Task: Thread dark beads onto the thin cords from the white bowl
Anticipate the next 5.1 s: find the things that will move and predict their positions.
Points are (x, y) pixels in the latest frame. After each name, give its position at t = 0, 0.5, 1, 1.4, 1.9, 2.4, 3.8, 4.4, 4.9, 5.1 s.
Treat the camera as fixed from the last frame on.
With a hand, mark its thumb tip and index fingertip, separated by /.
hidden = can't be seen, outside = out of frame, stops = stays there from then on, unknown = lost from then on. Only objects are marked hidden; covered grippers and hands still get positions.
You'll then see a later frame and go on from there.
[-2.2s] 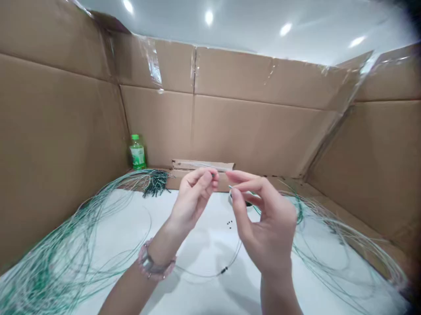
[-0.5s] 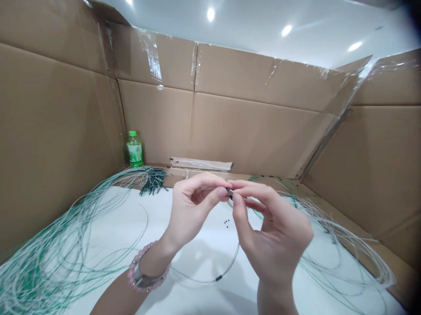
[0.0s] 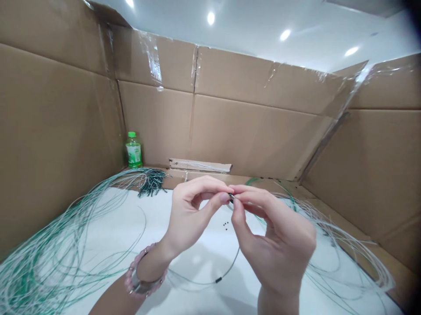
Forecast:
thin cords with dark beads: (218, 280) (219, 291) (216, 280) (217, 284) (216, 281) (218, 281) (212, 287) (212, 287) (214, 288) (212, 297)

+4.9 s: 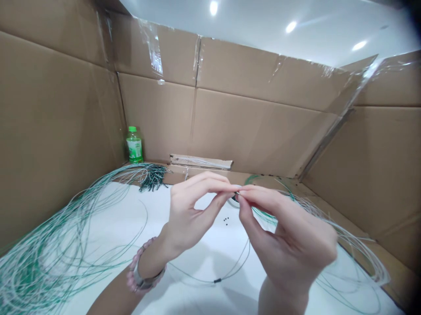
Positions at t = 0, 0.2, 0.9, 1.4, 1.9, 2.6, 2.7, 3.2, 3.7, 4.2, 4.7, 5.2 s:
thin cords with dark beads: (218, 281) (217, 290) (214, 281) (215, 276) (215, 276) (212, 286) (213, 280) (217, 269) (217, 270) (218, 271) (215, 282) (217, 276)
small dark bead: (236, 193) (234, 193) (232, 191) (233, 191) (233, 188) (230, 186) (229, 186) (228, 187) (228, 190) (226, 189) hidden hidden
left hand: (232, 195)/(243, 192) (231, 194)/(241, 192) (234, 191)/(239, 191) (237, 191)/(241, 192) (232, 190)/(237, 188) (226, 189)/(229, 189) (224, 188)/(229, 189) (226, 192)/(228, 192) (224, 192)/(227, 195) (221, 188)/(224, 193) (221, 192)/(226, 197) (215, 186)/(218, 193)
right hand: (245, 201)/(238, 204) (246, 200)/(240, 204) (239, 199)/(238, 198) (241, 196)/(239, 197) (239, 196)/(234, 197) (233, 193)/(233, 187) (231, 194)/(232, 189) (234, 193)/(230, 197) (237, 193)/(230, 200) (237, 192)/(231, 199) (231, 198)/(228, 196) (226, 191)/(224, 187)

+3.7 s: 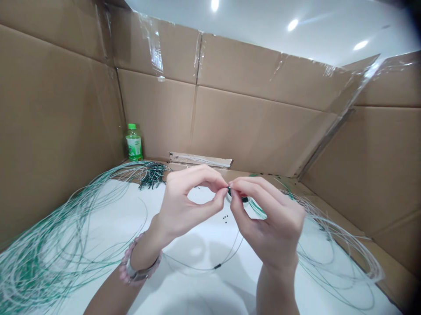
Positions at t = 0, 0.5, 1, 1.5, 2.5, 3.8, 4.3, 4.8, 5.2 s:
thin cords with dark beads: (218, 266) (219, 267) (216, 277) (218, 272) (218, 269) (245, 263) (241, 265) (239, 265) (229, 272)
small dark bead: hidden hidden hidden hidden hidden hidden hidden (231, 195) (226, 180)
left hand: (225, 190)/(228, 193) (222, 186)/(225, 191) (222, 190)/(228, 195) (216, 183)/(219, 190) (218, 191)/(217, 197) unknown
right hand: (238, 191)/(232, 197) (238, 190)/(233, 197) (232, 196)/(229, 194) (227, 189)/(225, 185) (226, 191)/(224, 197) (272, 182)/(271, 190) (273, 182)/(270, 189) (267, 181)/(267, 187) (239, 186)/(237, 186)

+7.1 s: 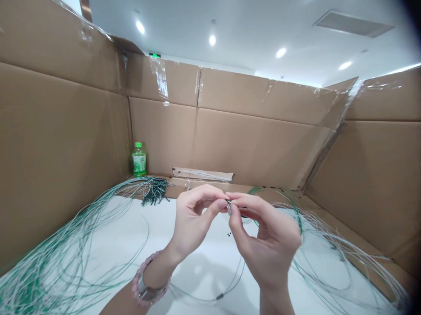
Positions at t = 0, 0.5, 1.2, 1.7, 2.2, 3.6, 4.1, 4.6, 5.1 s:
thin cords with dark beads: (220, 297) (219, 303) (220, 297) (219, 301) (225, 292) (234, 286) (219, 282) stops
small dark bead: hidden hidden hidden hidden hidden (229, 202) (221, 193) (223, 195) (225, 198)
left hand: (232, 200)/(229, 203) (228, 205)/(234, 207) (225, 202)/(226, 206) (224, 202)/(225, 208) (230, 200)/(228, 206) (233, 197)/(230, 198) (225, 192)/(227, 193) (222, 193)/(230, 198) (224, 195)/(229, 198)
right hand: (232, 209)/(231, 208) (236, 211)/(231, 210) (235, 208)/(231, 205) (229, 209)/(226, 205) (233, 205)/(230, 207) (249, 193)/(250, 198) (230, 200)/(228, 203) (230, 204)/(229, 206) (227, 204)/(226, 207)

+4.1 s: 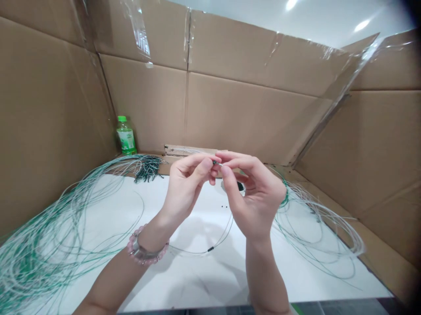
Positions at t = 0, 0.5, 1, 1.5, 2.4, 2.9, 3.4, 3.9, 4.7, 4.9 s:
small dark bead: (214, 162) (216, 165) (218, 168) (218, 169) (220, 174) (220, 174) (216, 168) (217, 166) hidden hidden
left hand: (218, 160)/(221, 163) (215, 162)/(224, 167) (218, 164)/(223, 168) (217, 163)/(219, 171) (220, 174)/(220, 177) (218, 174)/(220, 176) (214, 168)/(216, 169) (214, 166)/(217, 169) (213, 168)/(212, 173) (215, 169)/(214, 174)
right hand: (224, 170)/(221, 172) (223, 174)/(222, 175) (221, 174)/(219, 176) (221, 175)/(220, 177) (228, 179)/(223, 181) (229, 178)/(221, 181) (223, 179)/(222, 177) (226, 173)/(220, 172) (223, 175)/(219, 176) (220, 179)/(218, 175)

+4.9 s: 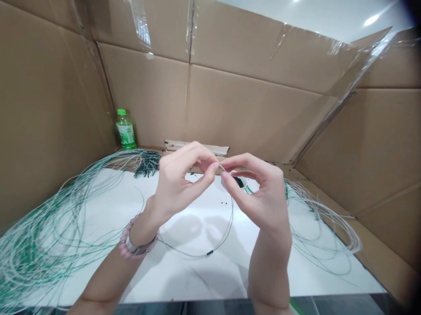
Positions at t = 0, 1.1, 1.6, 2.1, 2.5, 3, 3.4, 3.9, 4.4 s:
thin cords with dark beads: (210, 253) (215, 245) (227, 245) (224, 244) (215, 245) (211, 246) (212, 246) (209, 257) (209, 255)
small dark bead: (222, 203) (222, 203) (225, 181) (227, 166) (221, 159) stops
left hand: (217, 165)/(216, 170) (227, 166)/(225, 166) unknown
right hand: (222, 175)/(220, 171) (236, 163)/(236, 170) (245, 164)/(244, 172) (250, 160)/(246, 163) (234, 164)/(232, 163) (228, 169)/(226, 168) (230, 168)/(226, 170) (228, 169)/(225, 167) (228, 168)/(229, 165)

